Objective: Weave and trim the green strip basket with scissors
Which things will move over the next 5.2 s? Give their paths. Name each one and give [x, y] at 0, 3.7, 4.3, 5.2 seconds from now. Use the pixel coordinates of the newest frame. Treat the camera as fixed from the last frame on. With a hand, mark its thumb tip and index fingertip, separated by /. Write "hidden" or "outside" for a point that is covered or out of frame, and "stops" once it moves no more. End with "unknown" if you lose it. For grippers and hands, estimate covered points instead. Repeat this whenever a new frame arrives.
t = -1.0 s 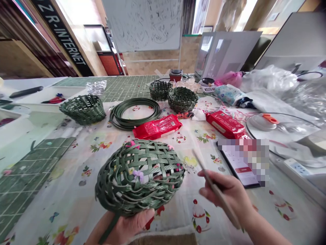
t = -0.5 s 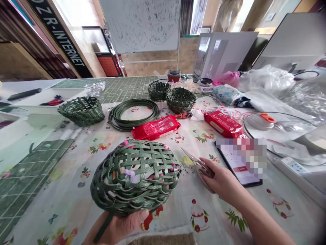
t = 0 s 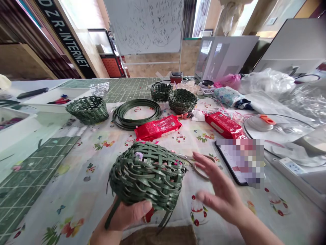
green woven basket with loose strip ends: [147, 177] [172, 164] [202, 135] [203, 136]
right hand: [194, 192]/[196, 156] [192, 191]/[202, 161] [223, 153]/[218, 151] [225, 153]/[221, 151]

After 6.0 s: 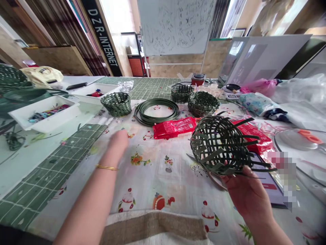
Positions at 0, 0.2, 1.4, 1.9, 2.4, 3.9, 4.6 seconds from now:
green woven basket with loose strip ends: [219, 145] [214, 148] [193, 157] [206, 166] [198, 174] [167, 148] [172, 153]
metal scissors: [210, 173] hidden hidden hidden hidden [236, 173] [209, 188]
right hand: [245, 166]/[242, 166] [240, 169]/[236, 166] [219, 188]/[235, 158] [224, 201]/[248, 163] [223, 206]/[234, 157] [243, 188]/[228, 162] [207, 201]/[206, 176]

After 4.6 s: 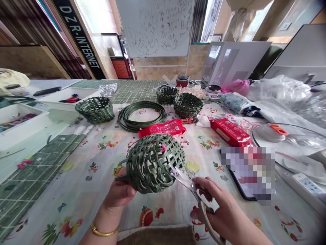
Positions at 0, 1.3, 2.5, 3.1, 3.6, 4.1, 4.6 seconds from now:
green woven basket with loose strip ends: [155, 162] [155, 170] [156, 167] [155, 167] [153, 170] [154, 177] [158, 168]
metal scissors: [197, 193] [199, 196] [204, 198] [198, 196] [198, 200] [198, 218] [196, 198]
left hand: [134, 189]/[137, 170] [131, 192]/[139, 174] [129, 187]/[136, 169] [129, 191]/[135, 172] [127, 190]/[136, 171] [123, 188]/[134, 172] [132, 189]/[139, 169]
right hand: [195, 209]/[192, 182] [197, 205]/[191, 184] [197, 215]/[195, 187] [194, 211]/[192, 185] [195, 207]/[191, 189] [196, 244]/[189, 228] [192, 216]/[189, 188]

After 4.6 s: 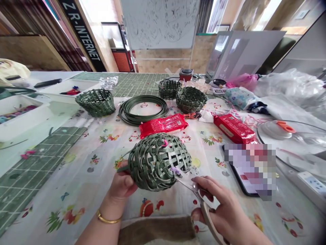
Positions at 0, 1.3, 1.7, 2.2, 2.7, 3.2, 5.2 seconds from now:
green woven basket with loose strip ends: [159, 161] [158, 165] [159, 165] [164, 167] [161, 165] [156, 161] [169, 169]
metal scissors: [198, 193] [199, 195] [199, 198] [204, 201] [207, 191] [216, 186] [223, 171]
left hand: [133, 181]/[140, 162] [133, 184]/[141, 169] [133, 182]/[140, 164] [135, 179]/[143, 163] [139, 190]/[146, 179] [134, 186]/[140, 169] [151, 192]/[159, 176]
right hand: [192, 210]/[191, 182] [194, 208]/[190, 192] [188, 218]/[186, 191] [211, 220]/[190, 204] [195, 210]/[195, 181] [203, 182]/[204, 164] [193, 200]/[199, 169]

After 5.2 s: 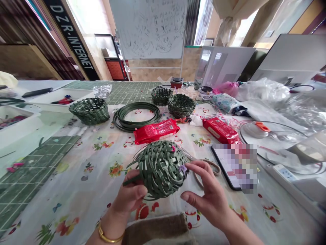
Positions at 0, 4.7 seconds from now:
green woven basket with loose strip ends: [161, 168] [153, 207]
right hand: [183, 195]/[186, 167] [186, 203]/[168, 178]

